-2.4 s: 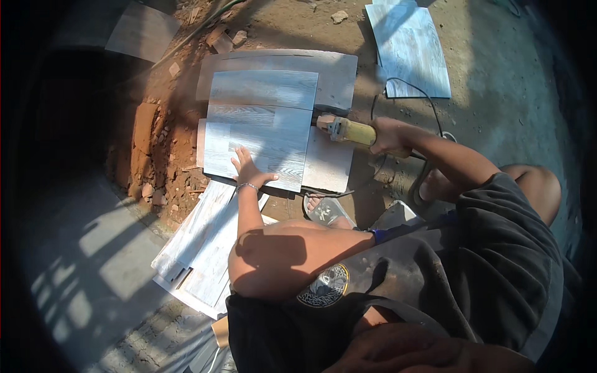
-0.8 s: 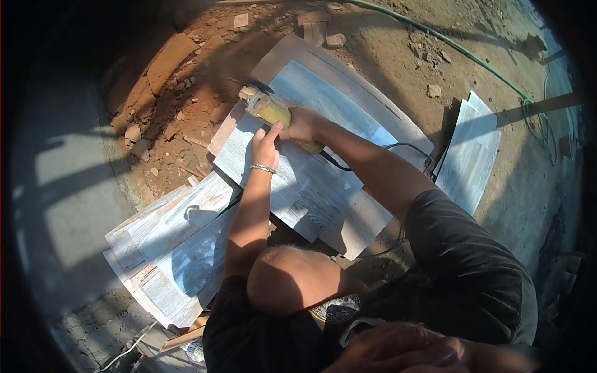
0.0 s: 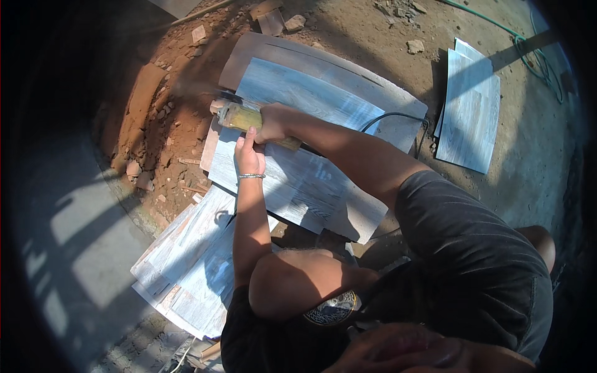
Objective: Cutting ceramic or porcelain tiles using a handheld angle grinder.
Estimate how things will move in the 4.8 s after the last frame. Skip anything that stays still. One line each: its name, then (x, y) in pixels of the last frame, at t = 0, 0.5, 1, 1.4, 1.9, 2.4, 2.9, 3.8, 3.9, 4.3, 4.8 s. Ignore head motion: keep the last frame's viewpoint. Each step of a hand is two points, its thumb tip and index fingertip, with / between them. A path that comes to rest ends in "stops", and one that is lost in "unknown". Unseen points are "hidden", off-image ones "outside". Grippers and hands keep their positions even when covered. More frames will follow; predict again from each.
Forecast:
yellow angle grinder: (247, 119) (246, 118) (251, 121) (260, 126) (269, 129) (278, 132) (286, 135) (309, 144) (313, 146) (321, 150) (332, 155)
left hand: (248, 127)/(253, 125) (291, 180)/(263, 150) (301, 205)/(262, 163) (300, 205)/(264, 161) (301, 205)/(260, 163) (300, 204)/(261, 161) (301, 202)/(258, 166) (297, 214)/(264, 171) stops
right hand: (257, 141)/(269, 127) (255, 140)/(268, 127) (261, 142)/(271, 128) (272, 147)/(282, 133) (281, 152)/(290, 137) (290, 155)/(301, 141) (295, 159)/(306, 144) (322, 168)/(331, 154) (326, 169)/(333, 156) (333, 175)/(339, 155) (345, 181)/(351, 158)

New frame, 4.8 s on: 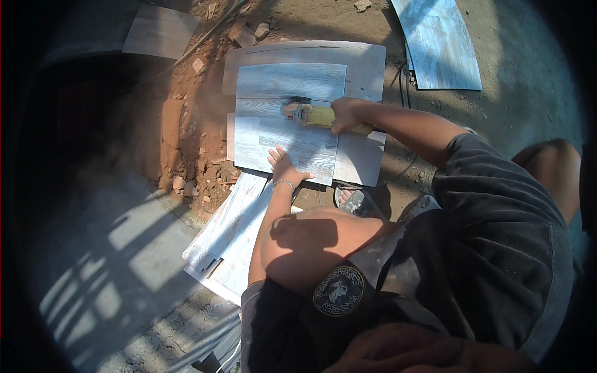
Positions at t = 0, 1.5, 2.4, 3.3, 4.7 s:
yellow angle grinder: (321, 116) (342, 118) (363, 123) (353, 121) hidden
narrow wood-look tile strip: (292, 80) (292, 80) (292, 80) (292, 80) (256, 81)
right hand: (337, 133)/(340, 115) (360, 136)/(359, 123) (379, 141)/(377, 125) (370, 138)/(368, 123) unknown

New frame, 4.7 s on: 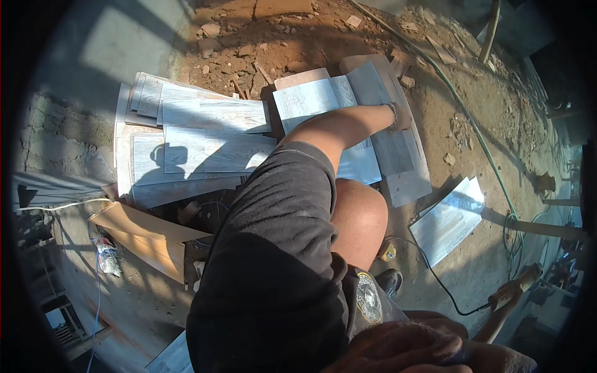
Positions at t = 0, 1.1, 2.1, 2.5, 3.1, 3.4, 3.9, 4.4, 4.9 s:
yellow angle grinder: (513, 289) (515, 274) (512, 209) (510, 220) (517, 231) (517, 234) (510, 234) (474, 177) (352, 106)
wide wood-look tile: (317, 107) (317, 107) (318, 127) (304, 116) (297, 101) (304, 103) (310, 126) (316, 135) (309, 139)
narrow wood-look tile strip: (370, 91) (210, 102) (220, 120) stops
left hand: (388, 130)/(399, 126) (201, 107)/(195, 111) (277, 164)/(271, 170) (258, 141)/(266, 151) (244, 115)/(252, 123) (249, 118)/(257, 125) (261, 176)/(246, 168) (283, 182)/(270, 156) (302, 186)/(319, 140)
right hand: (519, 284)/(513, 279) (518, 275)/(512, 265) (511, 215)/(502, 213) (511, 221)/(501, 218) (516, 233)/(506, 227) (517, 235)/(507, 228) (509, 234)/(499, 232) (465, 185)/(463, 185) (347, 122)/(351, 121)

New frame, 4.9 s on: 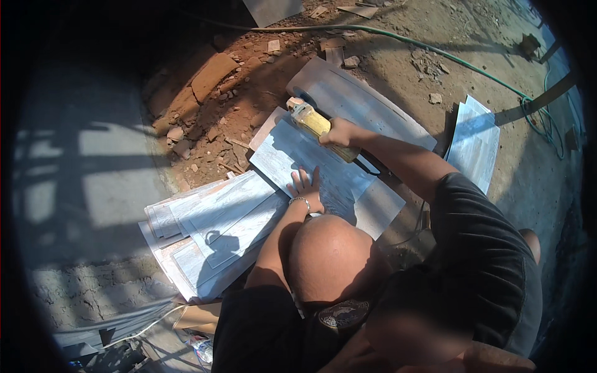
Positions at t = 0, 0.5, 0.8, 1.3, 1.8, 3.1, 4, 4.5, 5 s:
yellow angle grinder: (317, 125) (305, 128) (304, 130) (311, 133) (321, 141) (306, 129) (330, 147) (335, 149) (339, 152)
right hand: (321, 142)/(325, 136) (307, 144)/(316, 138) (308, 147)/(315, 139) (314, 151)/(322, 146) (325, 161)/(334, 156) (310, 147)/(318, 142) (336, 169)/(343, 166) (340, 172)/(348, 167) (344, 174)/(351, 169)

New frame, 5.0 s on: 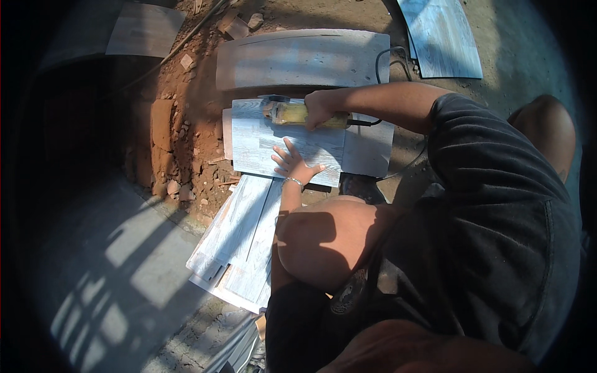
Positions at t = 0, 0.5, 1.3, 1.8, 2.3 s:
yellow angle grinder: (296, 113) (297, 114) (303, 113) (309, 114) (317, 116)
right hand: (313, 131)/(320, 119) (314, 131)/(323, 119) (319, 132)/(328, 120) (326, 133)/(333, 121) (334, 134)/(339, 121)

